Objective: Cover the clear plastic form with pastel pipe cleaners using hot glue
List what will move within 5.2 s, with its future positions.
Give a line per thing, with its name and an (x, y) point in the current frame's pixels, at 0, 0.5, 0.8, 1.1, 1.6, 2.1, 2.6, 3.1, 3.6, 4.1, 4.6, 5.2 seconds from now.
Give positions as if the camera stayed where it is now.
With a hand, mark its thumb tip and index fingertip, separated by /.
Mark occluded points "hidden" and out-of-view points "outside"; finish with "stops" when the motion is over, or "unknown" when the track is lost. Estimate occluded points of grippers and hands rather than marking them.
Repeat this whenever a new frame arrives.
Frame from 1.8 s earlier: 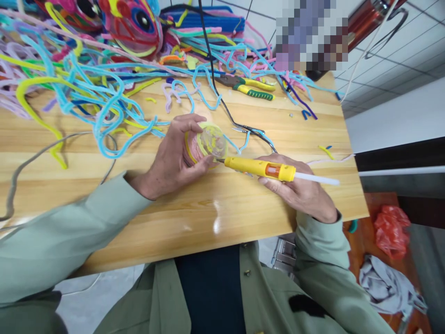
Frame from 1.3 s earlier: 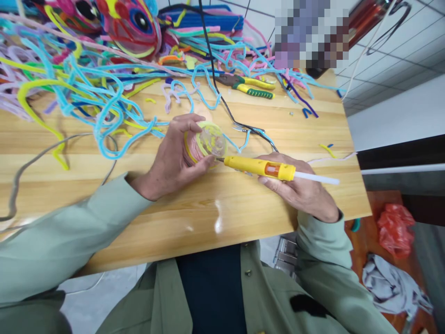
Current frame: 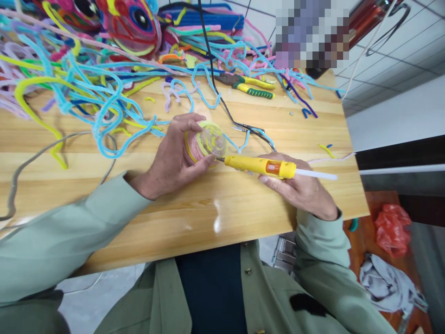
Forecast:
yellow hot glue gun: (265, 167) (266, 166) (267, 165) (285, 155) (267, 159) (265, 160) (266, 160) (265, 160) (265, 161) (266, 159) (275, 155) (267, 157)
right hand: (257, 179)/(252, 171) (255, 181)/(252, 172) (257, 180)/(252, 171) (265, 174)/(259, 167) (254, 175)/(251, 166) (253, 176)/(250, 173) (255, 176)/(254, 171) (253, 176)/(252, 172) (251, 177)/(253, 173) (253, 176)/(250, 165) (254, 174)/(250, 163) (250, 177)/(248, 167)

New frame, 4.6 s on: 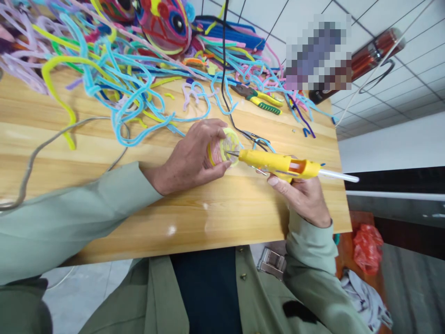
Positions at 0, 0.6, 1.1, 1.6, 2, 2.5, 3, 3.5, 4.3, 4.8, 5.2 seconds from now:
yellow hot glue gun: (284, 165) (278, 166) (275, 168) (275, 169) (275, 168) (278, 172) (279, 173) (279, 173) (284, 171) stops

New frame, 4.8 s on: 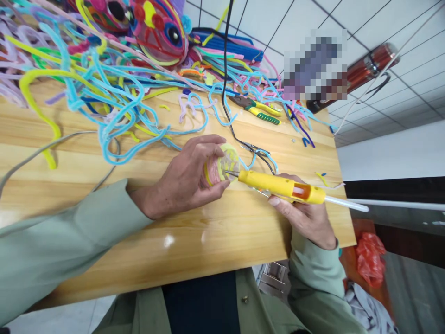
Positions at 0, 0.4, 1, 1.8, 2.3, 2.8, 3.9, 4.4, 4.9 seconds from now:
clear plastic form wrapped in pastel pipe cleaners: (220, 165) (221, 165) (221, 167) (224, 166) (225, 172) (223, 174) (219, 169) (220, 171) (218, 176)
yellow hot glue gun: (287, 188) (286, 188) (296, 177) (294, 170) (296, 170) (300, 177) (301, 173) (299, 163) (282, 174)
left hand: (225, 179)/(226, 158) (224, 180)/(226, 158) (224, 180)/(225, 159) (216, 174)/(225, 159) (217, 175)/(224, 167) (220, 183)/(224, 170) (224, 182)/(230, 148) (216, 175)/(222, 161) (213, 174)/(223, 164)
right hand: (266, 197)/(263, 191) (265, 197)/(261, 191) (270, 189)/(265, 181) (271, 183)/(269, 188) (274, 184)/(270, 187) (277, 191)/(271, 190) (277, 189)/(273, 190) (281, 183)/(274, 183) (265, 192)/(256, 184)

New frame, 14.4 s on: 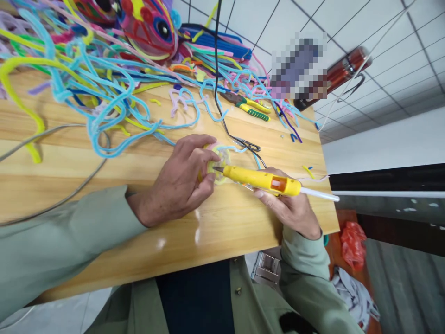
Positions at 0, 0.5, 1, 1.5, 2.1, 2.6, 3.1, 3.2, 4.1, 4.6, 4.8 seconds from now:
yellow hot glue gun: (268, 182) (272, 181) (270, 181) (271, 181) (293, 170) (285, 146) (277, 144) stops
left hand: (210, 174)/(218, 162) (210, 174)/(220, 163) (209, 174)/(220, 163) (209, 173)/(221, 163) (210, 174)/(219, 161) (208, 175)/(217, 163) (206, 174)/(218, 164) (207, 175)/(218, 164) (208, 176)/(220, 165) (209, 178)/(219, 148) (210, 177)/(217, 144)
right hand: (253, 191)/(249, 185) (255, 190)/(251, 185) (255, 191)/(250, 185) (254, 191)/(251, 183) (270, 181)/(269, 177) (282, 142)/(283, 144) (281, 160)/(287, 149) (260, 171)/(262, 159) (214, 186)/(222, 156) (215, 184)/(224, 154) (218, 179)/(226, 156)

